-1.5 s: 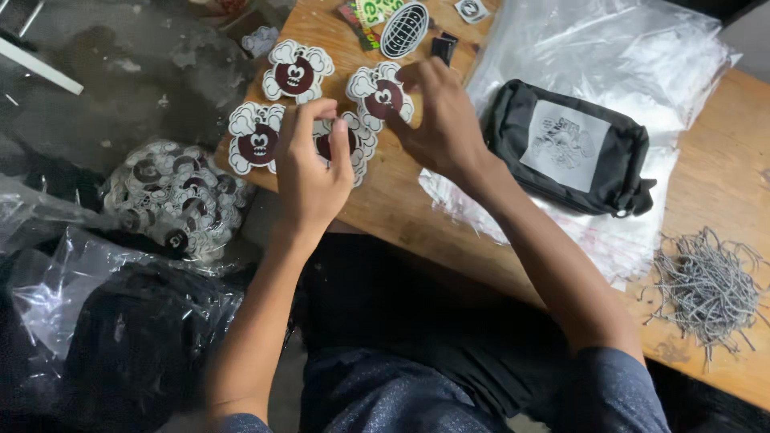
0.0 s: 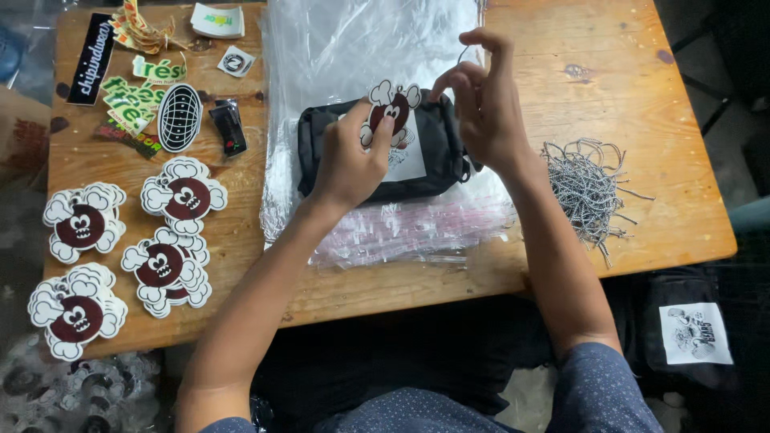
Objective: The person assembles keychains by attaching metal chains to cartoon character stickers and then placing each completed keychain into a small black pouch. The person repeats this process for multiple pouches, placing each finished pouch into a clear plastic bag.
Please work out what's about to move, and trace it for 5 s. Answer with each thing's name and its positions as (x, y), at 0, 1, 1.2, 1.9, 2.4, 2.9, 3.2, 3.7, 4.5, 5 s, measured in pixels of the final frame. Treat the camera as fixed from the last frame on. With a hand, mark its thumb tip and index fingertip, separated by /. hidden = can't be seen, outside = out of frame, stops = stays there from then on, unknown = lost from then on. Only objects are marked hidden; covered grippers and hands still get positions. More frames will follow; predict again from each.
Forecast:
black pouch with white printed patch: (387, 149) (387, 149) (387, 149) (387, 149) (387, 142) (380, 111) (377, 101) stops
cartoon skull-and-crossbones tag: (389, 117) (396, 132) (401, 133) (417, 145) (427, 149) (397, 143) (444, 123) (453, 127) (419, 139) (421, 136)
short black-and-white cord: (463, 54) (409, 128) (410, 120) (445, 123) (454, 123) (430, 150) (472, 107) (482, 112) (449, 142) (427, 161)
left hand: (386, 117)/(374, 138) (388, 143)/(397, 132) (386, 141)/(398, 129) (404, 162)/(411, 140) (331, 126)/(306, 121) (332, 68)/(325, 23) (393, 178)/(411, 153) (395, 188)/(410, 187) (400, 184)/(422, 175) (404, 158)/(416, 157)
right hand: (453, 72)/(461, 51) (416, 133)/(412, 135) (412, 135)/(406, 107) (463, 95)/(463, 100) (457, 108)/(457, 118) (438, 151)/(440, 159) (483, 95)/(483, 104) (495, 103)/(492, 110) (436, 163)/(432, 163) (436, 169)/(435, 172)

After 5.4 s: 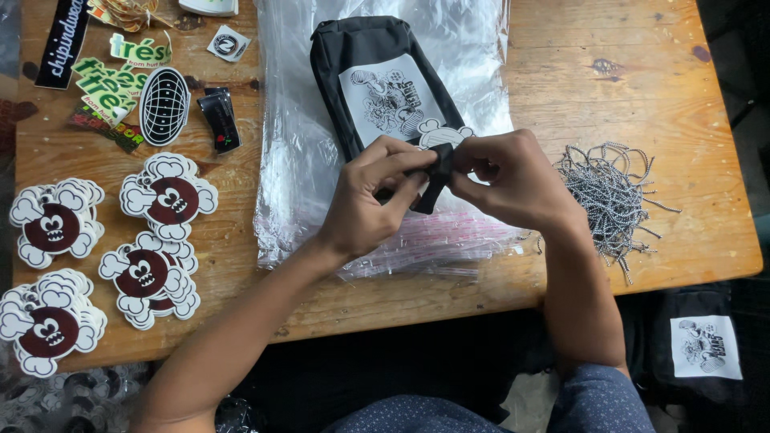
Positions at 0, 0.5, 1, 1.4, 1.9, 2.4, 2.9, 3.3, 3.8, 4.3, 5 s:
cartoon skull-and-crossbones tag: (440, 138) (433, 150) (429, 203) (435, 178) (438, 189) (441, 187) (430, 220) (429, 216) (427, 220) (426, 222) (430, 196)
short black-and-white cord: (443, 173) (440, 174) (460, 185) (446, 177) (446, 175) (450, 149) (427, 175) (437, 226) (428, 236) (430, 237) (427, 163)
left hand: (420, 174)/(441, 159) (405, 160)/(416, 161) (398, 159)/(401, 156) (403, 155)/(394, 143) (409, 162)/(407, 155) (409, 156)/(416, 147) (415, 161)/(421, 156) (419, 168)/(425, 168) (419, 173)/(427, 172) (419, 173)/(427, 171) (415, 163)/(421, 157)
right hand: (448, 178)/(454, 182) (457, 174)/(442, 159) (495, 197)/(485, 194) (469, 182)/(471, 185) (460, 171)/(470, 171) (458, 139)/(454, 123) (444, 146)/(443, 143) (458, 257)/(458, 239) (442, 252)/(446, 250) (448, 249)/(444, 249) (432, 155)/(435, 144)

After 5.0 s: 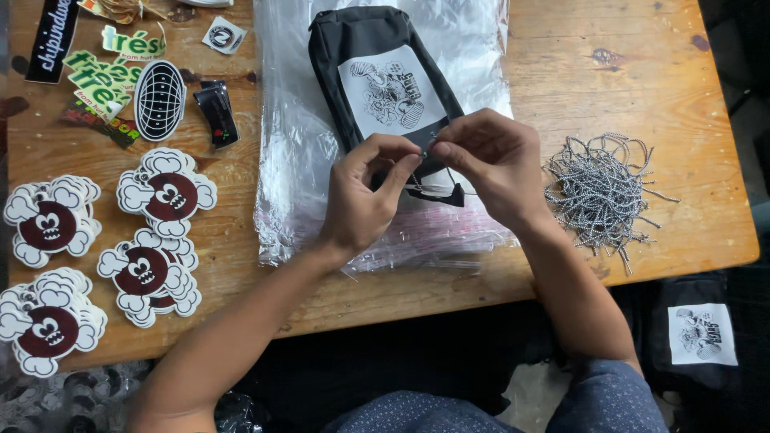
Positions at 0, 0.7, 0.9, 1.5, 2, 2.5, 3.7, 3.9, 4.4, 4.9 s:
cartoon skull-and-crossbones tag: (431, 189) (433, 191) (435, 200) (434, 206) (430, 202) (432, 202) (433, 199) (431, 198) stops
short black-and-white cord: (427, 156) (425, 158) (431, 165) (424, 183) (423, 180) (426, 184) (425, 174) stops
left hand: (415, 156)/(422, 150) (427, 164)/(410, 155) (431, 170)/(408, 156) (430, 173)/(418, 160) (425, 174)/(437, 168) (408, 184)/(411, 198) (420, 169)/(422, 178) stops
right hand: (432, 148)/(435, 136) (424, 160)/(420, 149) (429, 162)/(418, 157) (431, 185)/(425, 183) (426, 170)/(425, 173) (433, 180)/(440, 182) (420, 177)/(419, 165) (424, 171)/(425, 169) (423, 167)/(417, 176) (429, 166)/(424, 168)

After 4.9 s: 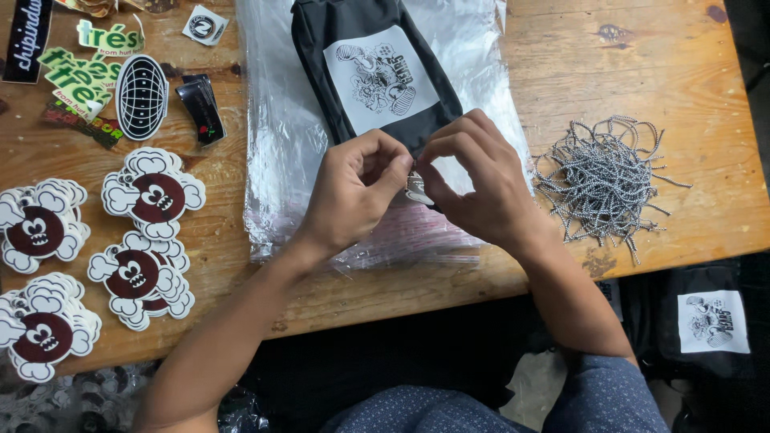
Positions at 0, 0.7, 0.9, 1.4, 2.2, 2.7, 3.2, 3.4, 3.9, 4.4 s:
cartoon skull-and-crossbones tag: (420, 190) (428, 186) (427, 183) (424, 179) (415, 200) (398, 116) (391, 128) (391, 124) (377, 116) (378, 118)
short black-and-white cord: (413, 172) (421, 164) (420, 168) (418, 163) (408, 194) (391, 175) (389, 183) stops
left hand: (411, 156)/(417, 169) (416, 168)/(421, 171) (413, 169)/(417, 171) (401, 166)/(404, 170) (396, 197)/(397, 201) (378, 135)/(358, 104) (372, 151)/(414, 129) (383, 166)/(417, 137) (374, 171)/(399, 120) (350, 121)/(319, 60)
right hand: (424, 156)/(418, 158) (435, 153)/(433, 150) (435, 158)/(431, 153) (459, 176)/(437, 162) (428, 206)/(437, 166) (416, 89)/(426, 94) (412, 166)/(426, 150) (439, 184)/(448, 186) (412, 228)/(434, 233) (432, 105)/(465, 102)

